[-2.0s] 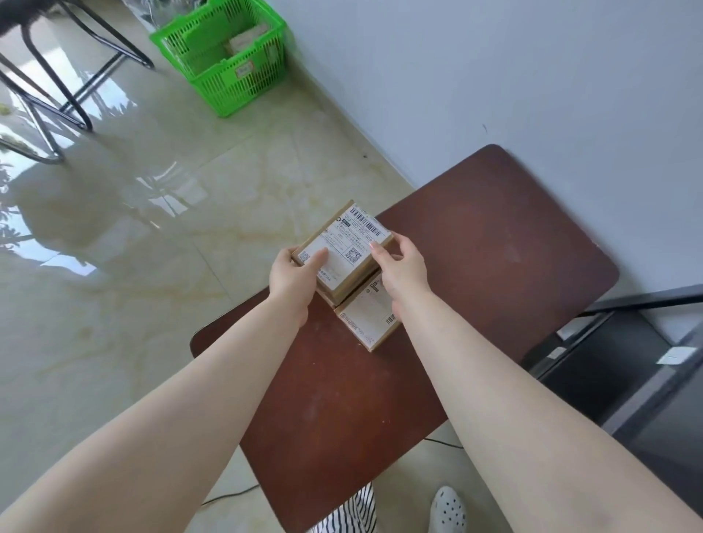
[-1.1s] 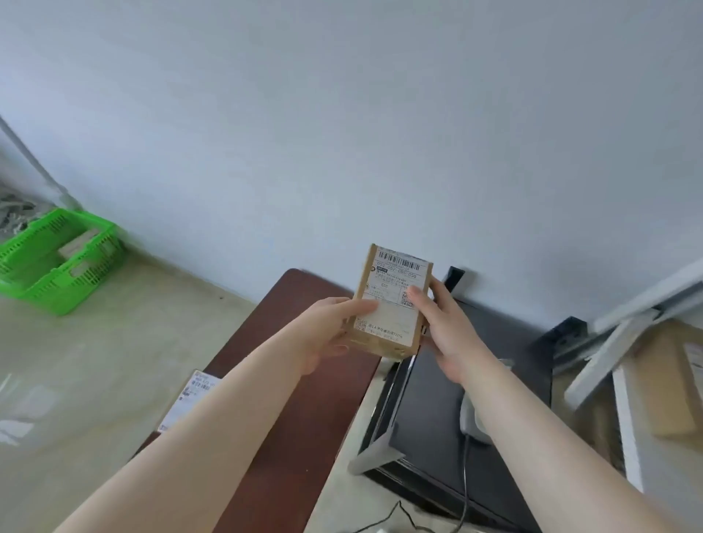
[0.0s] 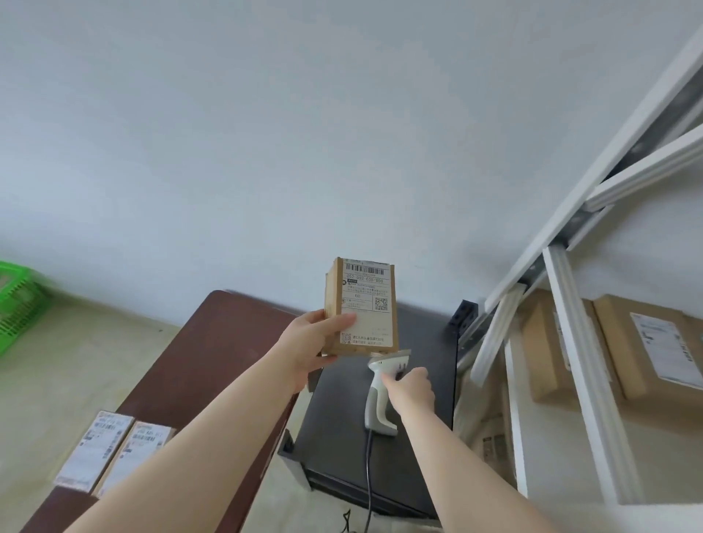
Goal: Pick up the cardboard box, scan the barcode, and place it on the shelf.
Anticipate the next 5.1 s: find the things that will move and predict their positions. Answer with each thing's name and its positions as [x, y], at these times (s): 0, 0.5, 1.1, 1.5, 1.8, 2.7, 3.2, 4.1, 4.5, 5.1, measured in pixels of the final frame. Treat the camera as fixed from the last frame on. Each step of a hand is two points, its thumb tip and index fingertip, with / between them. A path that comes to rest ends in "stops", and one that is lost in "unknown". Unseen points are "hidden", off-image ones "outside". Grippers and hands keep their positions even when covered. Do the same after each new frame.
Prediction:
small cardboard box with white QR-code label: [362, 306] [328, 320] [293, 292] [282, 283] [283, 276] [289, 307] [292, 333] [317, 366] [326, 502] outside
gray corded handheld barcode scanner: [381, 390] [384, 383] [352, 297] [316, 295] [318, 290] [394, 327] [394, 370] [386, 370] stops
left hand: [356, 317]/[352, 313] [321, 331]/[318, 327] [285, 313]/[287, 301] [286, 304]/[288, 293] [289, 296]/[290, 285] [284, 325]/[281, 315] [285, 352]/[283, 342] [308, 388]/[310, 376] outside/[312, 527] outside
right hand: [383, 372]/[408, 380] [370, 383]/[394, 385] [350, 289]/[333, 305] [312, 282]/[299, 301] [315, 274]/[299, 293] [382, 317]/[383, 326] [378, 366]/[397, 373] [368, 358]/[365, 369] outside outside

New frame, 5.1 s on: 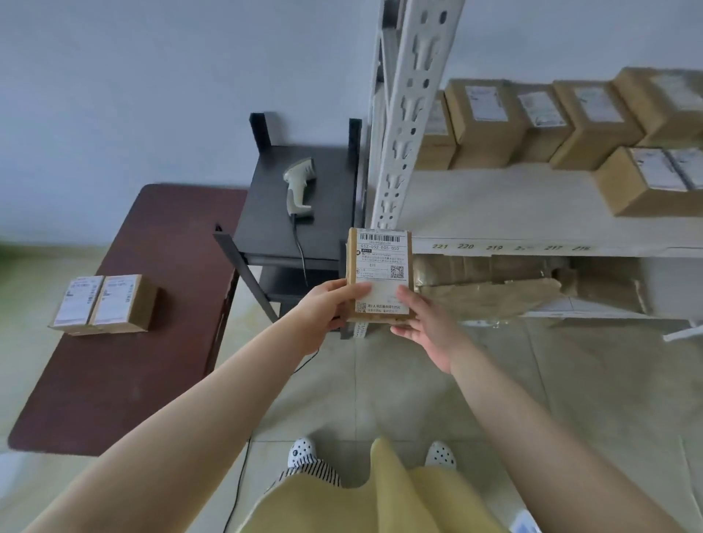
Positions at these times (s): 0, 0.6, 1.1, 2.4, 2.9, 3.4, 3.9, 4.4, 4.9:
small cardboard box with white QR-code label: [380, 274] [568, 259] [610, 201] [601, 171] [603, 170] [606, 172] [606, 172] hidden hidden
left hand: [372, 289]/[371, 286] [581, 269]/[544, 273] [609, 208]/[600, 218] [636, 171]/[591, 187] [639, 167]/[571, 187] [571, 194]/[569, 200] [419, 294]/[420, 294] [289, 352]/[289, 355] [172, 321]/[175, 323]
right hand: [395, 288]/[386, 293] [602, 268]/[586, 279] [640, 203]/[623, 220] [628, 181]/[620, 191] [631, 181]/[632, 191] [612, 190]/[606, 202] [466, 252]/[463, 258] [319, 300]/[322, 302] [201, 254]/[205, 255]

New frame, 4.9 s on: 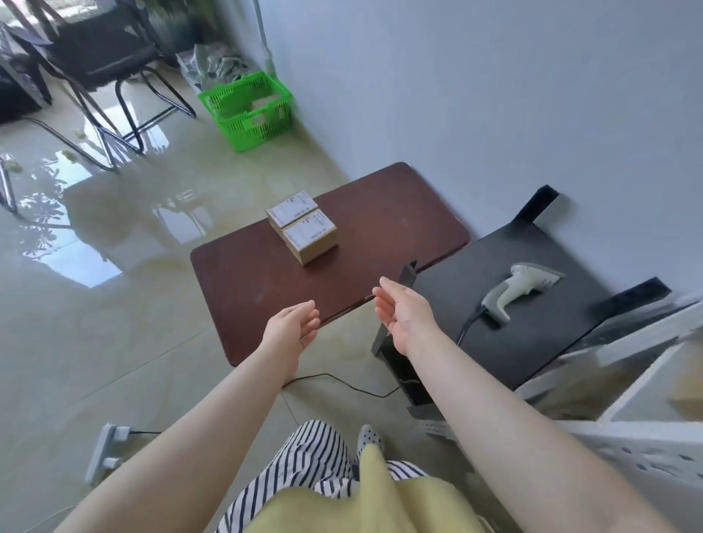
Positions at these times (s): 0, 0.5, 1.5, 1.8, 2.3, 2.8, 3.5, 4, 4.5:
small cardboard box with red-and-white label: [310, 234] [310, 234] [320, 243] [350, 200] [430, 212] [401, 208] [382, 181] [372, 178] [378, 178]
gray corded handheld barcode scanner: [516, 288] [516, 288] [516, 288] [516, 288] [516, 288] [520, 286] [453, 189] [440, 184] [435, 162]
left hand: [312, 304]/[312, 307] [281, 238]/[278, 248] [306, 231]/[294, 240] [333, 187]/[329, 197] [412, 197]/[417, 206] [392, 202]/[394, 208] [367, 170]/[372, 175] [354, 166]/[355, 167] [365, 172]/[369, 176]
right hand: [379, 281]/[381, 284] [333, 223]/[335, 228] [342, 215]/[342, 219] [375, 162]/[372, 164] [498, 193]/[492, 195] [493, 282]/[527, 294] [452, 192]/[445, 193] [439, 189]/[435, 191] [430, 148]/[416, 171]

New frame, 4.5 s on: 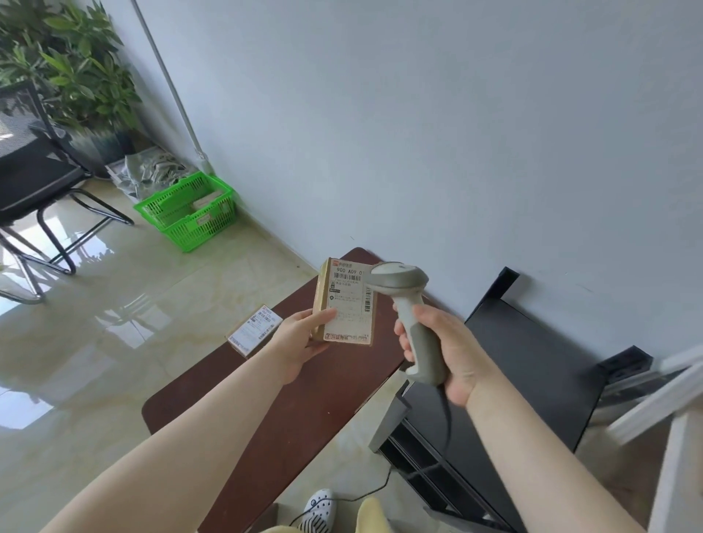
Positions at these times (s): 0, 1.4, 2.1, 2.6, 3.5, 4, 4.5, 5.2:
small cardboard box with red-and-white label: [346, 301] [407, 309] [432, 329] [443, 348] outside outside outside outside
gray corded handheld barcode scanner: [412, 316] [506, 366] stops
left hand: [334, 313]/[338, 311] [393, 320]/[395, 319] [416, 342]/[420, 341] [426, 363]/[430, 362] outside outside outside outside
right hand: [406, 312]/[393, 324] [502, 356]/[508, 364] [498, 357]/[511, 376] [459, 358]/[450, 359] outside outside outside outside

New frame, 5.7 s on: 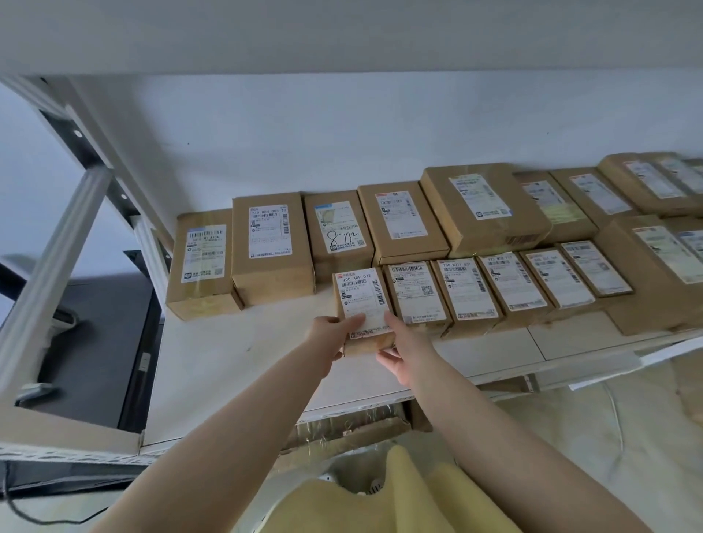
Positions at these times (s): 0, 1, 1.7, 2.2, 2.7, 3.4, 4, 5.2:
left hand: [363, 315]/[356, 325] [360, 312]/[328, 315] [265, 452]/[266, 450] outside outside outside outside outside
right hand: [380, 320]/[386, 322] [382, 316]/[382, 324] [338, 395]/[339, 406] outside outside outside outside outside

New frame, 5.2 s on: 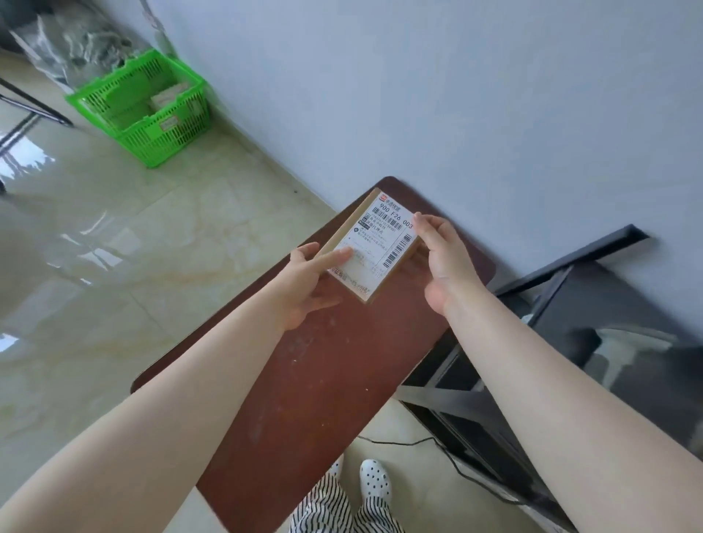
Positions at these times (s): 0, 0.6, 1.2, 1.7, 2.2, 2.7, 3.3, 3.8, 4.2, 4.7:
small cardboard box with red-and-white label: [373, 243] [583, 316] [596, 326] [590, 305] [643, 261] [621, 261] [636, 257] [650, 264] [653, 265] [602, 284]
gray corded handheld barcode scanner: [621, 352] [621, 352] [616, 359] [653, 363] outside outside outside outside outside outside
left hand: [355, 252]/[327, 250] [604, 336]/[589, 329] [636, 357]/[604, 344] [628, 330]/[600, 321] [691, 293]/[672, 281] [658, 288]/[640, 281] [673, 288]/[663, 279] [700, 296]/[692, 290] outside/[690, 288] [637, 310]/[623, 301]
right hand: [406, 216]/[410, 226] outside/[667, 297] [620, 358]/[646, 376] [655, 363]/[668, 374] outside outside outside outside outside outside

